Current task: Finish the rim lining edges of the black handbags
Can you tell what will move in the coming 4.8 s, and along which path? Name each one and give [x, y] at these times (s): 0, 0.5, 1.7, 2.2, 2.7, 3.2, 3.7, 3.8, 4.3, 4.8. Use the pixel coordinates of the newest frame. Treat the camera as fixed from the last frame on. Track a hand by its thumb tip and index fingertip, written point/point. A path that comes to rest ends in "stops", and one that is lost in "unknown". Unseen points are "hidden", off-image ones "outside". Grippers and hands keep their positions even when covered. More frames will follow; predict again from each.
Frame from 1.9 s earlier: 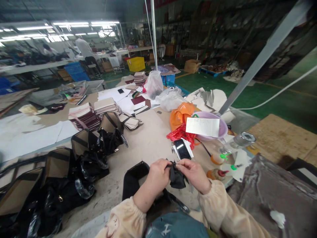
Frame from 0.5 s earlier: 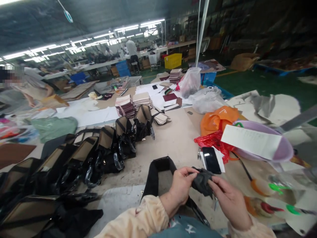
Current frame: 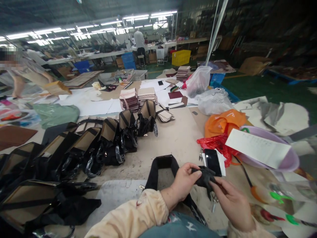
small dark cloth: [206, 178] hidden [220, 178] stops
left hand: [203, 172]/[200, 169] [153, 161]/[153, 159] [157, 160]/[160, 157] stops

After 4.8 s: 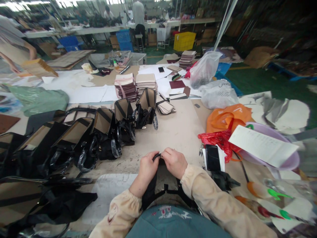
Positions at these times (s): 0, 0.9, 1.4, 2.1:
right hand: [163, 156]/[163, 159] [164, 155]/[163, 157] [167, 157]/[165, 150] [165, 157]/[164, 152]

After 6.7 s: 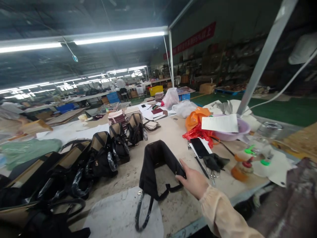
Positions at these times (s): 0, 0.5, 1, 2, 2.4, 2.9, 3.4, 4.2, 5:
open black handbag: [159, 171] [161, 175] [162, 200] [165, 222] [167, 216] [167, 215] stops
right hand: [179, 175]/[181, 159] [176, 180]/[179, 178] [169, 221]/[167, 199] [176, 200]/[178, 178] [166, 171]/[163, 169] [164, 169]/[166, 170] [165, 171]/[162, 165] [158, 170]/[159, 171] [159, 172]/[159, 171]

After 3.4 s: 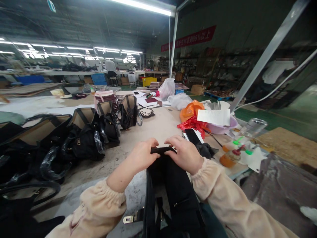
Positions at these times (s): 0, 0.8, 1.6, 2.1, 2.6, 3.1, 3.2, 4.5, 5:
left hand: [158, 155]/[159, 147] [154, 153]/[156, 150] [155, 152]/[158, 150] [156, 152]/[160, 151] [159, 153]/[159, 154] [161, 151]/[161, 153] [161, 151]/[160, 153] [156, 155]/[158, 149] [156, 151]/[158, 149]
right hand: [168, 152]/[165, 145] [160, 150]/[161, 151] [161, 151]/[161, 151] [161, 150]/[161, 153] [161, 149]/[162, 151] [168, 152]/[165, 147] [167, 151]/[165, 147] [163, 147]/[163, 148] [165, 150]/[159, 146]

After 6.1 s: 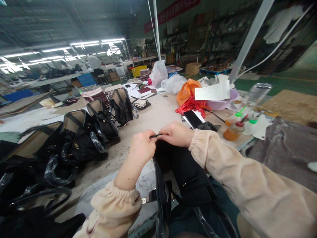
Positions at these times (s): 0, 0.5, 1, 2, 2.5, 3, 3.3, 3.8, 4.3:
open black handbag: [178, 181] [179, 181] [178, 181] [168, 176] [168, 177] [169, 174] stops
left hand: [155, 137]/[157, 137] [155, 140]/[155, 135] [154, 140]/[154, 139] [151, 135]/[150, 139] [154, 138]/[153, 137] [157, 136]/[155, 137] [158, 135]/[157, 135] [157, 135]/[155, 137] [156, 135]/[154, 138]
right hand: [159, 137]/[159, 140] [164, 139]/[160, 137] [163, 140]/[158, 134] [171, 134]/[163, 127] [171, 134]/[163, 129] [171, 134]/[162, 131] stops

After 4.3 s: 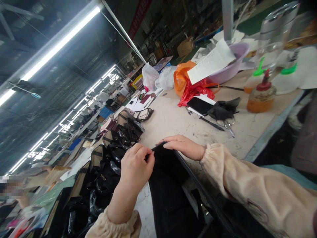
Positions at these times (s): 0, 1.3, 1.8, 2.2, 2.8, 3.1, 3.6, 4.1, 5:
left hand: [151, 152]/[151, 155] [157, 151]/[150, 160] [156, 150]/[151, 160] [156, 149]/[153, 159] [158, 145]/[154, 155] [133, 142]/[145, 146] [149, 153]/[148, 159] [141, 149]/[147, 151] [144, 154]/[146, 155]

